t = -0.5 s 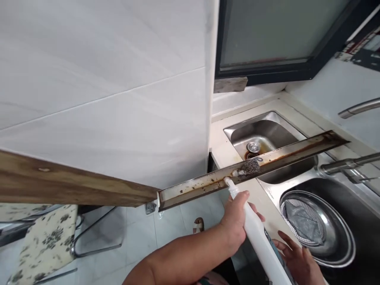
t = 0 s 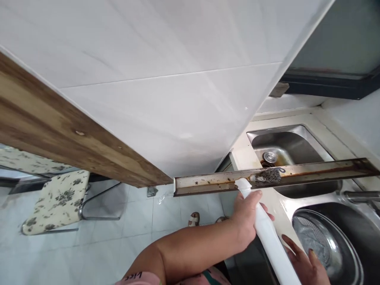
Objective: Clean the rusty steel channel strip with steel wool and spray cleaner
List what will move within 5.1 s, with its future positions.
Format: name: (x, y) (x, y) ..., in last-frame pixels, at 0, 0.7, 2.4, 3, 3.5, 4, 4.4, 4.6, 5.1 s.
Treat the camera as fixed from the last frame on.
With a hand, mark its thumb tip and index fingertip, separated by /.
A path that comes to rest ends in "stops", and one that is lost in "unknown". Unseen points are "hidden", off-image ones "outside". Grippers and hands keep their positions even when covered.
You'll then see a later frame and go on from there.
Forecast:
white spray cleaner bottle: (268, 236) (243, 235) (226, 226) (334, 240) (342, 213) (362, 201) (364, 197) (368, 197) outside
left hand: (258, 193)/(253, 195) (225, 187)/(223, 193) (210, 180)/(206, 186) (326, 189)/(308, 190) (335, 174)/(323, 178) (361, 167)/(350, 171) (369, 169)/(357, 171) outside/(365, 171) outside
right hand: (303, 244)/(280, 237) (271, 225)/(257, 224) (244, 209)/(237, 211) (362, 251)/(334, 238) (357, 227)/(332, 220) (379, 225)/(358, 224) (378, 222)/(358, 222) outside/(358, 218) (352, 209)/(329, 203)

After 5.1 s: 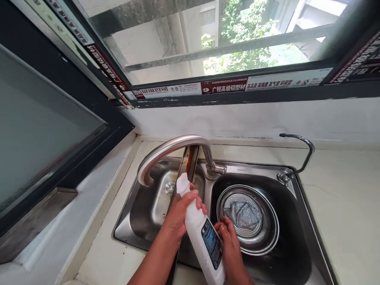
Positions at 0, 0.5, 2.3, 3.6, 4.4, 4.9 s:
white spray cleaner bottle: (201, 232) (201, 224) (194, 204) (198, 215) (206, 269) outside
left hand: (197, 191)/(195, 189) (203, 192)/(201, 188) (191, 169)/(188, 173) (196, 175)/(193, 178) (192, 217)/(188, 220) (184, 252)/(181, 252)

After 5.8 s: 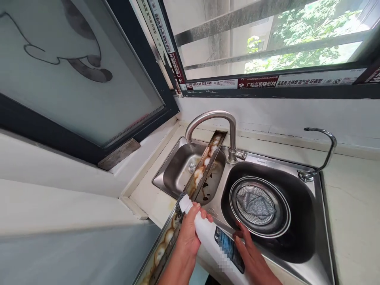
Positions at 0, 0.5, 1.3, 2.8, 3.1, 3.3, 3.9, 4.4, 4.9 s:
white spray cleaner bottle: (215, 243) (204, 258) hidden hidden hidden hidden hidden hidden hidden
long rusty steel channel strip: (180, 210) (180, 210) (180, 210) (180, 210) (180, 210) (180, 210) (200, 212) (199, 217) (203, 211)
steel wool scrubber ball: (179, 210) (179, 210) (179, 210) (179, 210) (179, 210) (179, 210) (181, 217) (178, 229) (195, 190)
left hand: (200, 205)/(197, 208) (192, 212)/(190, 212) unknown
right hand: (236, 237)/(235, 223) (228, 246)/(230, 229) unknown

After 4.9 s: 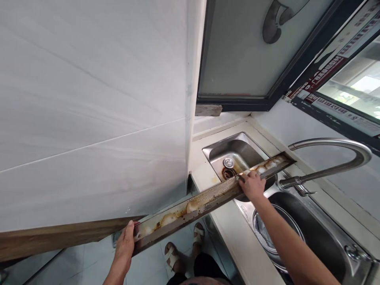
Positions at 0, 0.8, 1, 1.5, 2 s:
steel wool scrubber ball: (240, 180) (219, 196) (235, 189) (215, 205) (220, 206)
right hand: (241, 180)/(242, 178) (223, 195)/(224, 192) (230, 190)/(231, 189) (218, 205)/(218, 204) (219, 203)/(219, 201)

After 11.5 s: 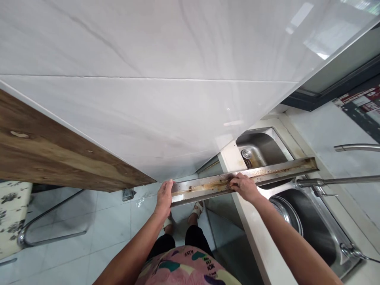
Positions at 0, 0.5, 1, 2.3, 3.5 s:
steel wool scrubber ball: (232, 183) (229, 185) (224, 186) (218, 188) (180, 192)
right hand: (232, 186)/(231, 187) (229, 187)/(228, 187) (223, 188)/(223, 188) (217, 186)/(216, 186) (180, 198)/(177, 192)

